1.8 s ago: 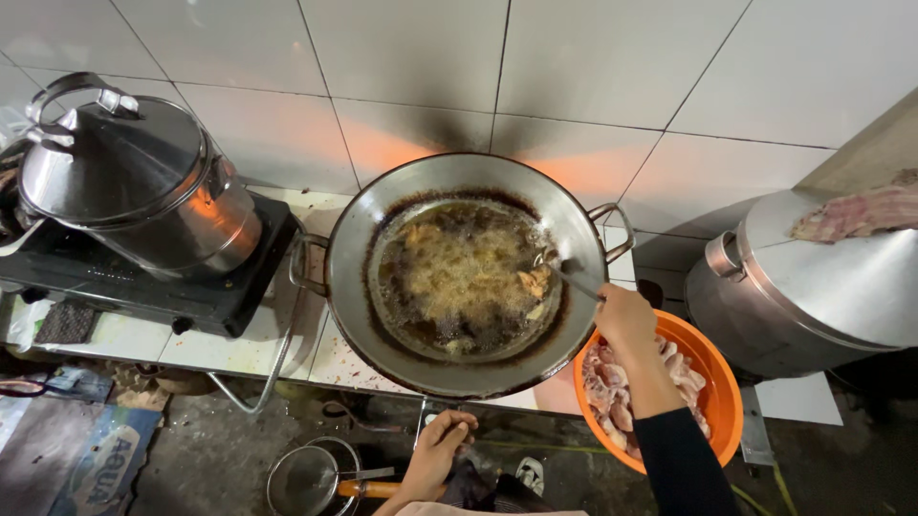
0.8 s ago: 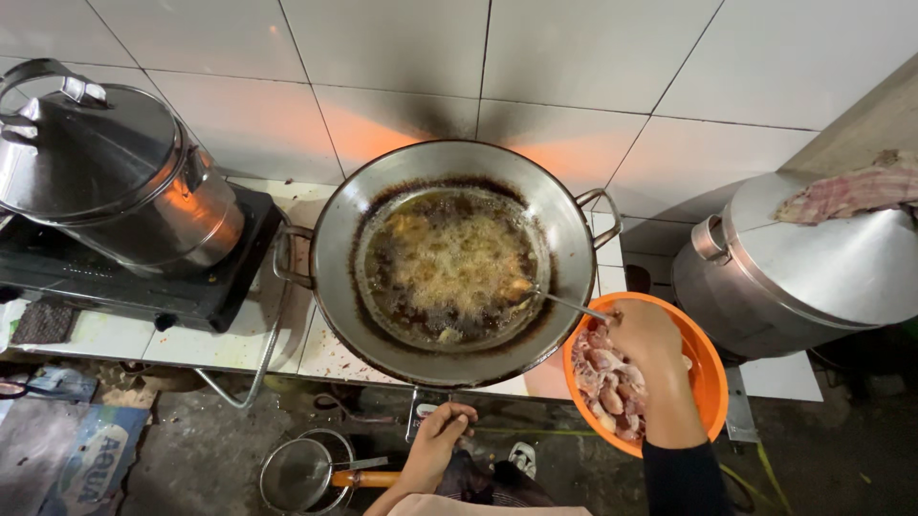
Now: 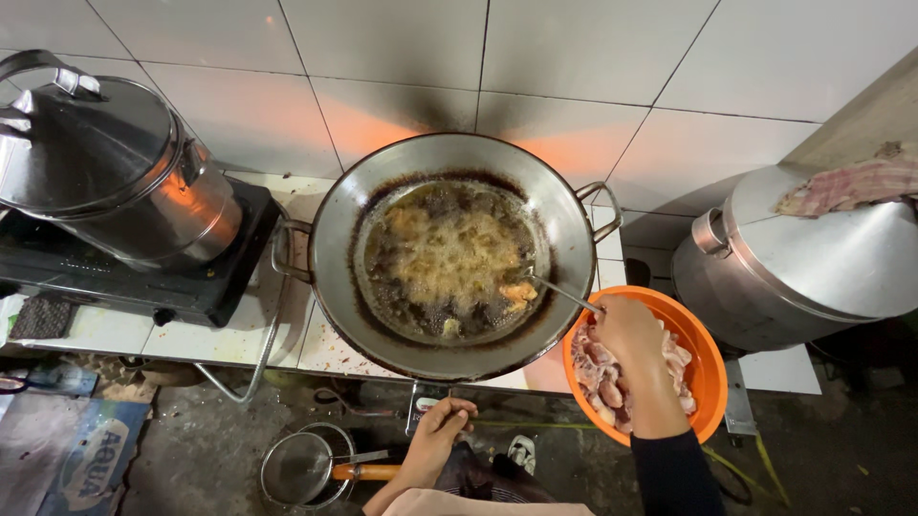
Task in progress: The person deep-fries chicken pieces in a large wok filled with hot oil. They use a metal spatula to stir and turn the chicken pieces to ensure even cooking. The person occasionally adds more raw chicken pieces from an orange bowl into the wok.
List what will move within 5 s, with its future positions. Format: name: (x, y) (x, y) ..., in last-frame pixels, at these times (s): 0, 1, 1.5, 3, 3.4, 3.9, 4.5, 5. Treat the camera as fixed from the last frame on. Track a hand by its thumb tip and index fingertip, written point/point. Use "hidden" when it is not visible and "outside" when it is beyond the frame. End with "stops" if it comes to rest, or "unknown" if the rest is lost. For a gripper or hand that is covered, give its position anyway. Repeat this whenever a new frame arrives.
long-handled metal spatula: (556, 290) (540, 272) (496, 283) (493, 307) (527, 292) (497, 292) (493, 311) (473, 312)
right hand: (600, 320)/(598, 310) (563, 300)/(565, 294) (526, 314)/(527, 306) (525, 331)/(527, 328) (562, 323)/(563, 320) (526, 322)/(528, 318) (523, 343)/(526, 341) (504, 343)/(508, 337)

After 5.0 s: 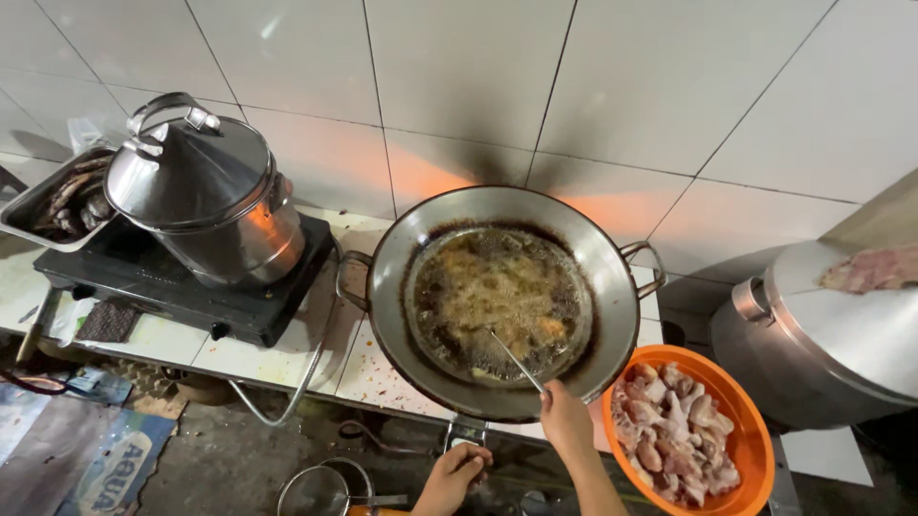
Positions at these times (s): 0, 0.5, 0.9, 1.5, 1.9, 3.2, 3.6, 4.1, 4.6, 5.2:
long-handled metal spatula: (514, 358) (562, 324) (552, 293) (558, 302) (544, 290) (527, 330) (526, 338) (515, 342) (593, 330) (605, 348)
left hand: (480, 458)/(486, 458) (493, 440)/(499, 437) (511, 456)/(517, 452) (517, 463)/(521, 457) (517, 463)/(520, 456) (525, 469)/(530, 462) (533, 468)/(538, 462) (534, 469)/(539, 464) (543, 467)/(548, 460) (557, 455)/(564, 450)
right hand: (543, 392)/(546, 386) (583, 339)/(586, 338) (577, 311)/(579, 310) (589, 320)/(590, 318) (567, 306)/(570, 305) (558, 347)/(560, 344) (563, 349)/(561, 339) (549, 357)/(550, 355) (625, 348)/(625, 346) (648, 370)/(642, 364)

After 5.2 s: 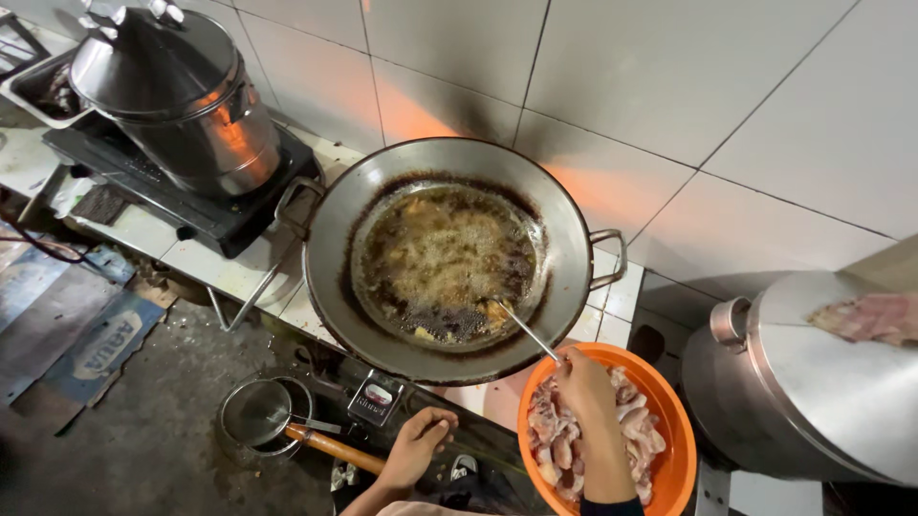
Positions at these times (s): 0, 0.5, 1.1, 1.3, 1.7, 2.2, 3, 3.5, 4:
long-handled metal spatula: (526, 330) (521, 333) (468, 356) (453, 375) (444, 352) (487, 297) (485, 261) (487, 278) (487, 261)
left hand: (444, 422)/(454, 420) (426, 410)/(436, 411) (367, 396)/(375, 402) (360, 405)/(368, 408) (355, 388)/(364, 391) (370, 380)/(377, 383) (379, 360)/(386, 360) stops
right hand: (563, 363)/(562, 355) (544, 385)/(550, 376) (472, 419)/(482, 413) (444, 432)/(458, 427) (438, 412)/(453, 406) (491, 340)/(500, 335) (490, 290)/(494, 290) (498, 310)/(504, 308) (494, 287)/(498, 287)

